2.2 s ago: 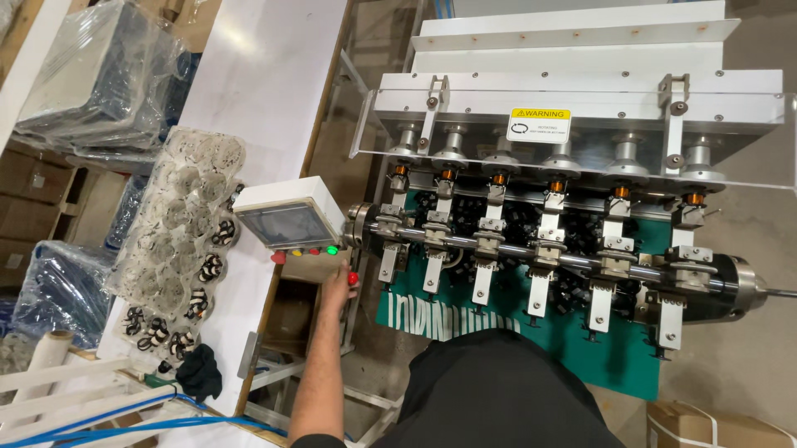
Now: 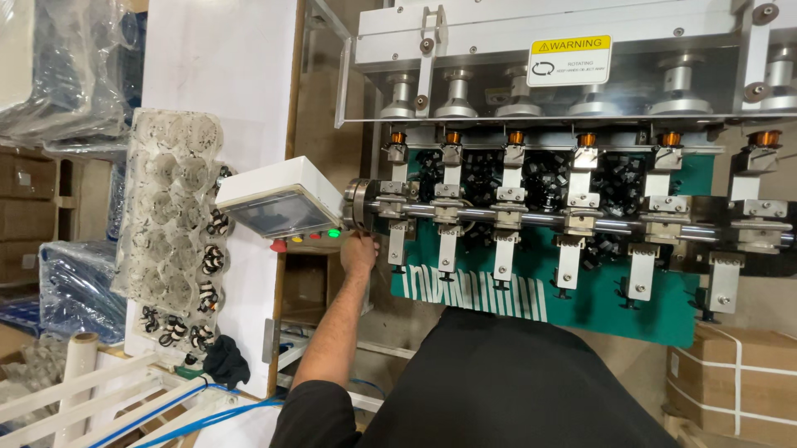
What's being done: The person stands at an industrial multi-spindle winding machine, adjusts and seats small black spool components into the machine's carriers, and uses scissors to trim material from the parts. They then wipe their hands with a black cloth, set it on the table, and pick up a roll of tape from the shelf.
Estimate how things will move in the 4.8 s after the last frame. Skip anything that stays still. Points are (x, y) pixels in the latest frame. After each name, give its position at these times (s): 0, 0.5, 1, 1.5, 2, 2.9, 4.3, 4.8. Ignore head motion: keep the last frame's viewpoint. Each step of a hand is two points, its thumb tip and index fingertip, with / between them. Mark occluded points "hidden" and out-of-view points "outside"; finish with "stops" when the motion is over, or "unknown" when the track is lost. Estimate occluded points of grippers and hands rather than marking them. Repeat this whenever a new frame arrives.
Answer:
black-handled scissors: hidden hidden hidden hidden hidden hidden (525, 280) (527, 299)
steel shaft with six carriers: (543, 219) (543, 219) (546, 209) (562, 206) (595, 223) (583, 245) stops
short lever with red knob: (360, 248) (362, 253) (370, 245) (378, 248) (376, 255) (391, 279) stops
left hand: (364, 221)/(375, 235) (367, 229)/(366, 238) (373, 219)/(378, 223) (326, 223)/(357, 214) (329, 221)/(350, 218) (454, 320)/(455, 333) (451, 289)/(443, 299) (427, 340)/(425, 363)

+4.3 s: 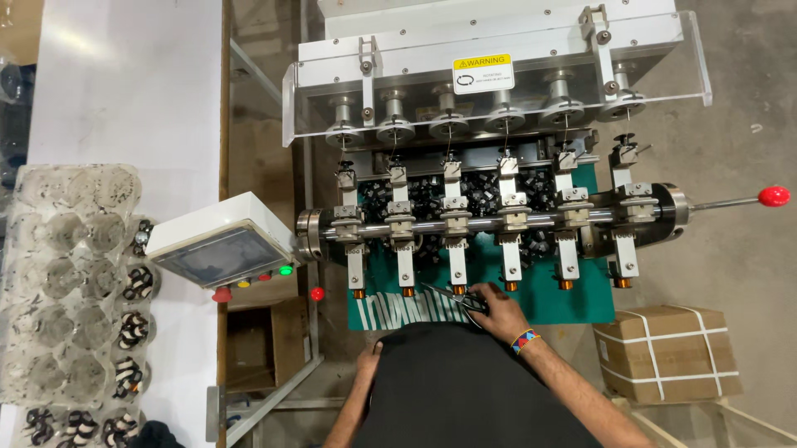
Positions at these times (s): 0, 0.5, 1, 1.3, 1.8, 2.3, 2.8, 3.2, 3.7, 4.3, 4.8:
black-handled scissors: (461, 299) (466, 316) (464, 310) (461, 313) (480, 326) (592, 358) (702, 211) (632, 232) (711, 274) (650, 249) (611, 265)
left hand: (392, 322)/(386, 335) (376, 381)/(377, 408) (388, 347)/(387, 364) (389, 344)/(387, 361) (399, 352)/(395, 372) (432, 364)/(430, 371) (597, 205)/(580, 205) (582, 206)/(569, 211) (610, 221)/(604, 218) (537, 206)/(523, 210) (538, 202)/(533, 200)
right hand: (471, 314)/(472, 290) (468, 332)/(474, 313) (466, 323)/(473, 303) (466, 330)/(473, 311) (482, 340)/(489, 324) (611, 371)/(603, 349) (709, 244)/(702, 196) (646, 247)/(633, 212) (737, 293)/(706, 253) (672, 271)/(656, 223) (632, 285)/(620, 252)

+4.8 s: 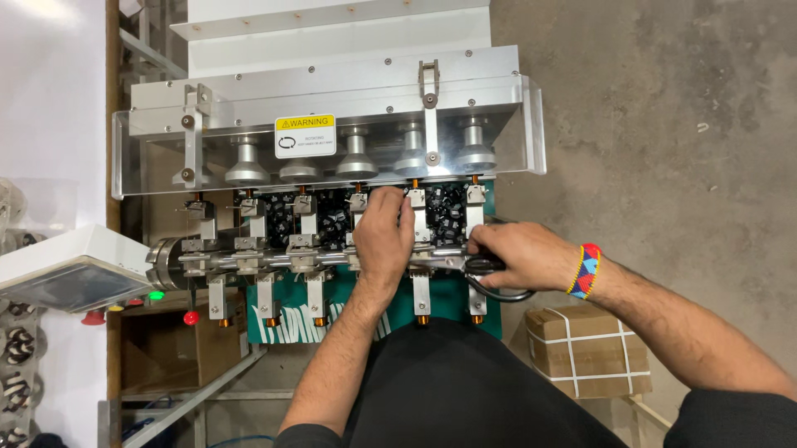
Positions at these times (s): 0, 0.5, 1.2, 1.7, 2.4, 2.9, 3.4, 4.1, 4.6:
black-handled scissors: (471, 264) (487, 286) (403, 249) (440, 287) (400, 238) (358, 240) (386, 280) (314, 239) (343, 284)
left hand: (405, 203)/(402, 201) (445, 210)/(438, 210) (356, 201)/(350, 204) (366, 215)/(365, 219) (321, 202)/(316, 200) (317, 193)/(313, 194) (355, 208)/(353, 208) (285, 208)/(281, 213) (325, 214)/(323, 214)
right hand: (485, 284)/(480, 252) (506, 304)/(489, 267) (417, 267)/(416, 235) (458, 305)/(445, 269) (414, 265)/(414, 222) (374, 257)/(371, 224) (404, 297)/(394, 264) (327, 261)/(328, 224) (357, 304)/(352, 268)

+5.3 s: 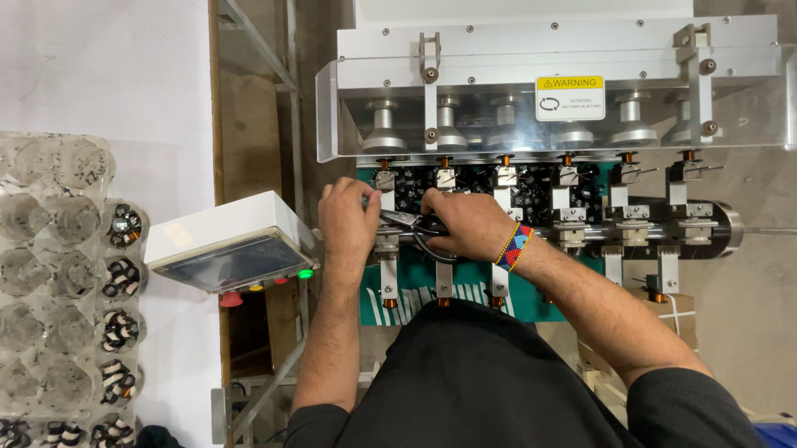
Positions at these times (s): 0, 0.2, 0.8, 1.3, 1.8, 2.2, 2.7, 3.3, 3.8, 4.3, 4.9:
black-handled scissors: (420, 225) (448, 259) (543, 326) hidden hidden hidden hidden hidden hidden hidden hidden
copper-wound black spool: (660, 297) (660, 297) (660, 297) (660, 297) (660, 297) (660, 297) (660, 297) (660, 297) (659, 294) (561, 356) (510, 355)
left hand: (379, 193)/(372, 194) (377, 182)/(371, 184) (397, 196)/(394, 198) (520, 226)/(505, 221) (593, 192)/(574, 193) (513, 142)/(498, 148) (571, 176)/(555, 175) (553, 291)/(542, 292) (580, 300)/(569, 302) (527, 347)/(538, 322) (479, 335)/(486, 318)
right hand: (430, 248)/(429, 210) (461, 278)/(455, 243) (530, 335)/(535, 316) (565, 221)/(576, 200) (553, 305)/(550, 301) (582, 317)/(582, 311) (579, 319)/(577, 313) (586, 290)/(579, 280) (598, 257)/(581, 269) (524, 311)/(530, 339) (503, 336)/(498, 341)

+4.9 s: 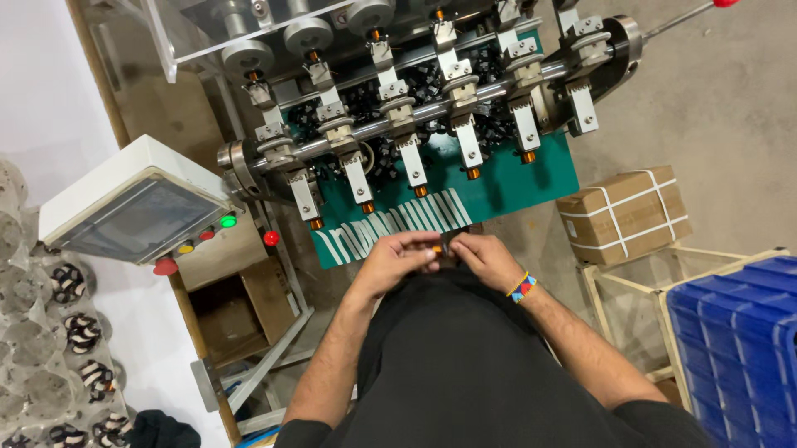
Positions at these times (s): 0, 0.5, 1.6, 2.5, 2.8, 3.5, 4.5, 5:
copper-wound black spool: (437, 249) (450, 217) (439, 223) (425, 251) (430, 250) (486, 222) (520, 184) (539, 164)
copper-wound black spool: (529, 157) (529, 157) (529, 157) (529, 157) (529, 157) (529, 157) (533, 154) (482, 228)
left hand: (429, 251)/(436, 234) (441, 230)/(435, 208) (437, 241)/(422, 207) (413, 251)/(430, 239) (429, 259)/(414, 205) (471, 226)/(451, 204) (503, 187)/(505, 191) (469, 244)/(474, 215)
right hand: (453, 246)/(452, 253) (440, 253)/(439, 263) (441, 231)/(434, 214) (441, 240)/(439, 229) (441, 265)/(432, 239) (472, 226)/(476, 216) (497, 151)/(479, 168) (466, 214)/(483, 240)

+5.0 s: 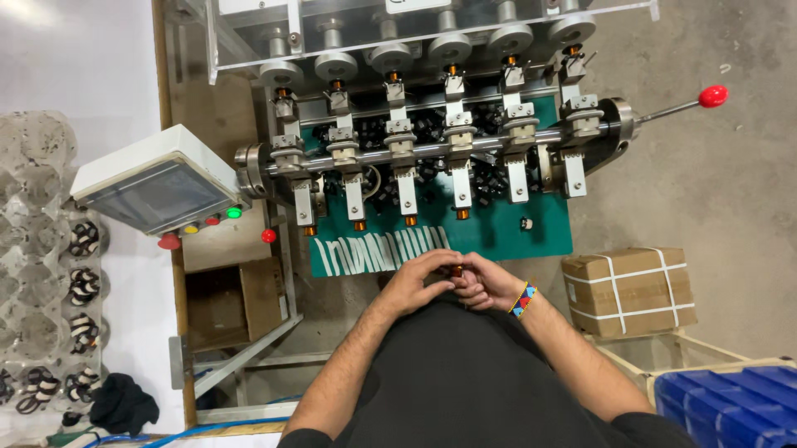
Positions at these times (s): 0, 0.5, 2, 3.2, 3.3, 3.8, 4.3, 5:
copper-wound black spool: (457, 270) (415, 242) (412, 256) (377, 268) (376, 265) (410, 267) (454, 258) (501, 264)
white tape strip: hidden hidden (427, 282) (406, 277) (402, 273) (425, 265) (456, 258) (487, 269)
left hand: (452, 283)/(461, 257) (422, 255)/(423, 229) (417, 270)/(409, 246) (394, 274)/(394, 251) (393, 270)/(391, 249) (401, 268)/(418, 259) (449, 274)/(449, 226) (475, 265)/(468, 265)
right hand: (458, 255)/(468, 283) (444, 281)/(442, 292) (433, 276)/(430, 269) (417, 284)/(413, 294) (411, 284)/(412, 289) (429, 262)/(429, 258) (464, 258)/(460, 250) (492, 271)/(491, 262)

